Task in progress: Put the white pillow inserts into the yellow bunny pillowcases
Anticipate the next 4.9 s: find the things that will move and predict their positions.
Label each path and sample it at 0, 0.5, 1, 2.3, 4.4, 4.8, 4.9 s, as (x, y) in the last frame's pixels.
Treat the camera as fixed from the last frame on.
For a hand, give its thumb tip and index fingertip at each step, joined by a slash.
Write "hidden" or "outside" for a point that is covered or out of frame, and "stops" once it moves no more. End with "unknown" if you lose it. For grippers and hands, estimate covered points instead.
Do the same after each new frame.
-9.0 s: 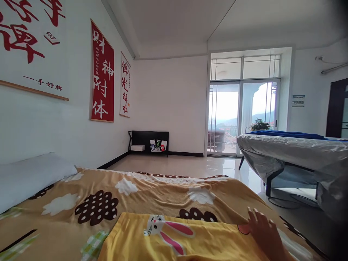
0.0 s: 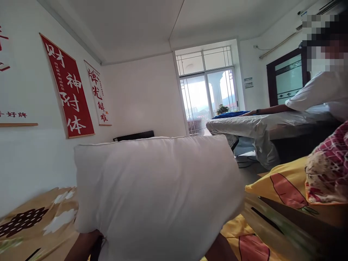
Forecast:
white pillow insert: hidden (184, 209) (185, 215) (188, 196) hidden (192, 255) (196, 251)
yellow bunny pillowcase: (239, 243) (239, 243) (239, 243) (239, 243) outside outside outside

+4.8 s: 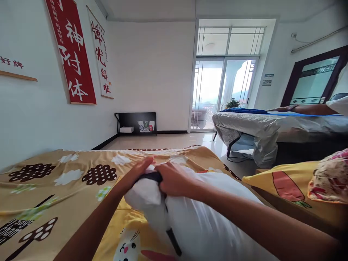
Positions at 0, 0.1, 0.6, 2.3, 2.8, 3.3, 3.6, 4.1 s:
white pillow insert: (209, 221) (209, 219) (204, 217) (213, 216) (199, 223) (204, 222) (209, 220) (227, 216)
left hand: (153, 161)/(154, 162) (155, 174)/(155, 177) (149, 187)/(150, 181) (153, 197)/(161, 178) (101, 235)/(115, 220) (149, 251)/(166, 242) (166, 241)/(165, 242) (173, 206)/(177, 202)
right hand: (166, 180)/(161, 180) (151, 205)/(148, 193) (155, 173)/(148, 181) (177, 217)/(164, 193) (168, 179)/(171, 187) (166, 182)/(169, 182) (164, 165)/(166, 171) (188, 200)/(188, 215)

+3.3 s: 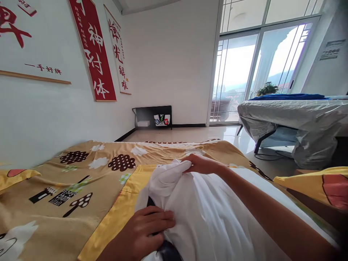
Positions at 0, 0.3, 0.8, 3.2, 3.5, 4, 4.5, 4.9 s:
white pillow insert: (220, 216) (227, 215) (250, 215) (217, 205) (210, 203) (211, 203) (227, 207) (228, 208)
yellow bunny pillowcase: (122, 209) (122, 209) (122, 209) (156, 224) (154, 226) (150, 227) (147, 220) (149, 218)
left hand: (164, 232)/(180, 227) (179, 226)/(178, 227) (187, 196)/(191, 194) (162, 188)/(165, 186) (159, 186)/(161, 188) (160, 182)/(164, 182) (160, 181)/(164, 179) (162, 187)/(162, 184)
right hand: (180, 173)/(183, 174) (178, 156)/(181, 163) (204, 193)/(203, 207) (181, 187)/(179, 190) (172, 181)/(170, 183) (165, 198)/(166, 199) (165, 201)/(164, 197) (168, 195)/(164, 189)

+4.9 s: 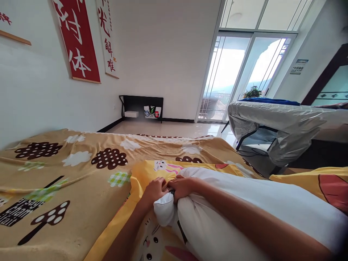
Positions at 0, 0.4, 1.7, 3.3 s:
white pillow insert: (250, 216) (257, 220) (291, 213) (309, 211)
yellow bunny pillowcase: (152, 232) (135, 214) (192, 246) (217, 250)
left hand: (166, 190)/(166, 187) (163, 186)/(164, 187) (179, 236)/(187, 208) (211, 209)/(202, 217)
right hand: (175, 201)/(168, 192) (165, 243)/(158, 212) (184, 194)/(184, 197) (192, 199)/(192, 199)

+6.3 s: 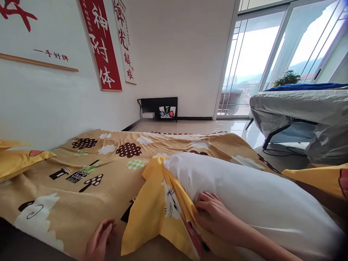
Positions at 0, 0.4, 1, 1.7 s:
white pillow insert: (247, 199) (271, 218) stops
yellow bunny pillowcase: (166, 210) (175, 210) (174, 233) (165, 212)
left hand: (115, 223)/(117, 222) (151, 187)/(152, 185) (125, 222)/(132, 222) (133, 216)/(139, 215)
right hand: (198, 213)/(199, 220) (196, 214)/(194, 213) (218, 227)/(220, 234) (144, 229)/(150, 220)

